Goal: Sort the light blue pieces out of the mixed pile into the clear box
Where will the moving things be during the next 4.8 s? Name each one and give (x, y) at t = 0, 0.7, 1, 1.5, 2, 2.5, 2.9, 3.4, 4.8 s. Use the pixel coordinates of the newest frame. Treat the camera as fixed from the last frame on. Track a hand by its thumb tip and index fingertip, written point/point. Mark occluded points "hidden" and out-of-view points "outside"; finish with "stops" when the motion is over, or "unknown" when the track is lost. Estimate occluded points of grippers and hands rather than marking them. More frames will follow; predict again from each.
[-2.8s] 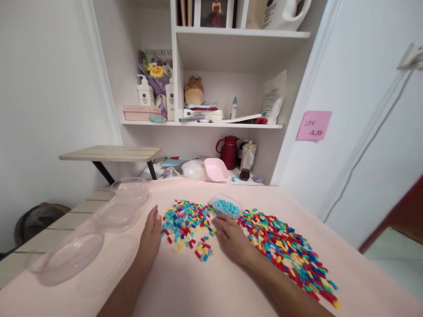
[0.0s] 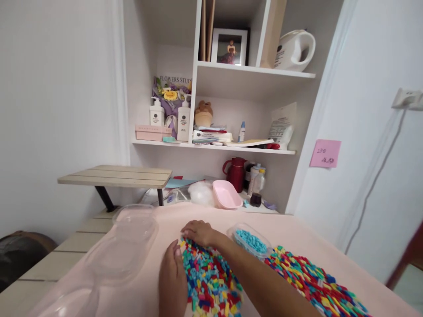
left hand: (177, 249)/(178, 241) (181, 248)/(181, 242) (183, 247)/(183, 242) (187, 248)/(185, 242) (187, 250)/(187, 244) (185, 250)/(187, 245) (186, 250)/(188, 246) (187, 252)/(190, 251) (188, 254)/(192, 253)

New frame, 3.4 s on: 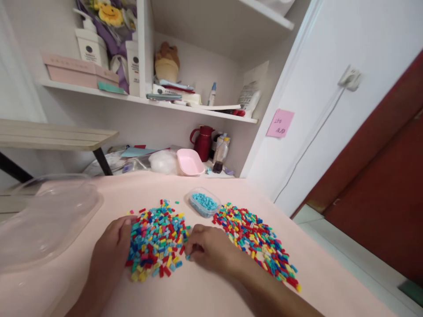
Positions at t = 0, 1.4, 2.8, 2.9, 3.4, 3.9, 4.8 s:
right hand: (196, 257)/(187, 258) (191, 246)/(179, 242) (179, 270)/(174, 276) (184, 265)/(178, 271) (227, 199)/(221, 192) (190, 250)/(178, 250) (199, 254)/(189, 251)

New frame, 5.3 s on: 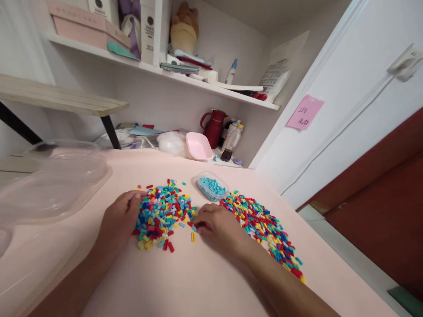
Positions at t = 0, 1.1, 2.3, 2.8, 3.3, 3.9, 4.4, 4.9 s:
right hand: (202, 228)/(192, 227) (200, 229)/(190, 231) (203, 220)/(185, 207) (204, 227)/(183, 211) (201, 223)/(185, 220) (199, 223)/(186, 220) (188, 239)/(177, 237) (193, 235)/(178, 237)

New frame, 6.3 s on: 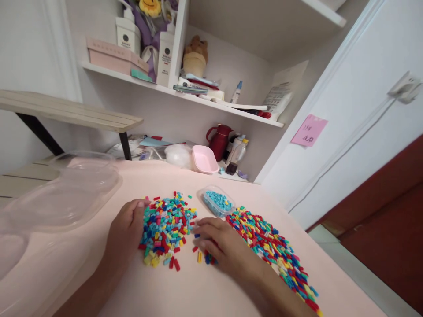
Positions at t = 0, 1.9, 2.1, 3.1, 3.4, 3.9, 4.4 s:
left hand: (142, 205)/(149, 206) outside/(148, 299) outside/(147, 303) (130, 299)/(164, 262) (131, 300)/(166, 260) (134, 297)/(163, 259) (133, 303)/(170, 260)
right hand: (200, 244)/(190, 235) (218, 239)/(214, 237) (223, 240)/(214, 235) (210, 229)/(193, 220) (197, 241)/(180, 240) (200, 237)/(185, 231) (194, 243)/(181, 240)

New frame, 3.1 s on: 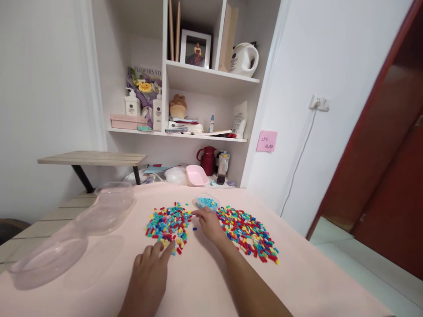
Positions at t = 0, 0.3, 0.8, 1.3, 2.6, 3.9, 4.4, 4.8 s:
clear box of light blue pieces: (207, 203) (207, 203) (207, 203) (207, 203) (199, 211) stops
left hand: (155, 263)/(173, 244) (155, 263)/(175, 243) (157, 262)/(173, 242) (157, 264)/(177, 241) (160, 261)/(173, 245) stops
right hand: (202, 220)/(190, 216) (194, 230)/(183, 230) (196, 228)/(186, 226) (192, 231)/(183, 230) (206, 221)/(202, 213) (204, 211)/(203, 208) (191, 249)/(189, 244) (192, 255)/(186, 245)

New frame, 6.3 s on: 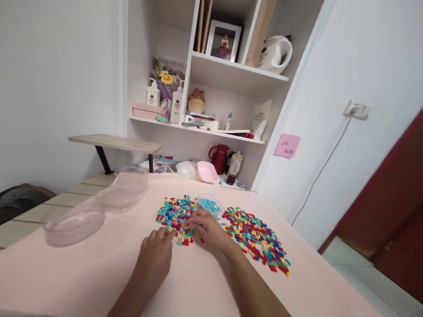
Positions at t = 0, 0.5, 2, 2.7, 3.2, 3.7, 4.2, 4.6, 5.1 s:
left hand: (169, 243)/(177, 234) (168, 245)/(178, 236) (170, 246)/(179, 239) (170, 246)/(179, 242) stops
right hand: (196, 225)/(186, 227) (203, 222)/(192, 223) (191, 236)/(187, 229) (217, 203)/(215, 202) (223, 202)/(219, 202) (220, 205)/(215, 203) (219, 205)/(213, 207) (219, 202)/(214, 211) (220, 200)/(215, 213)

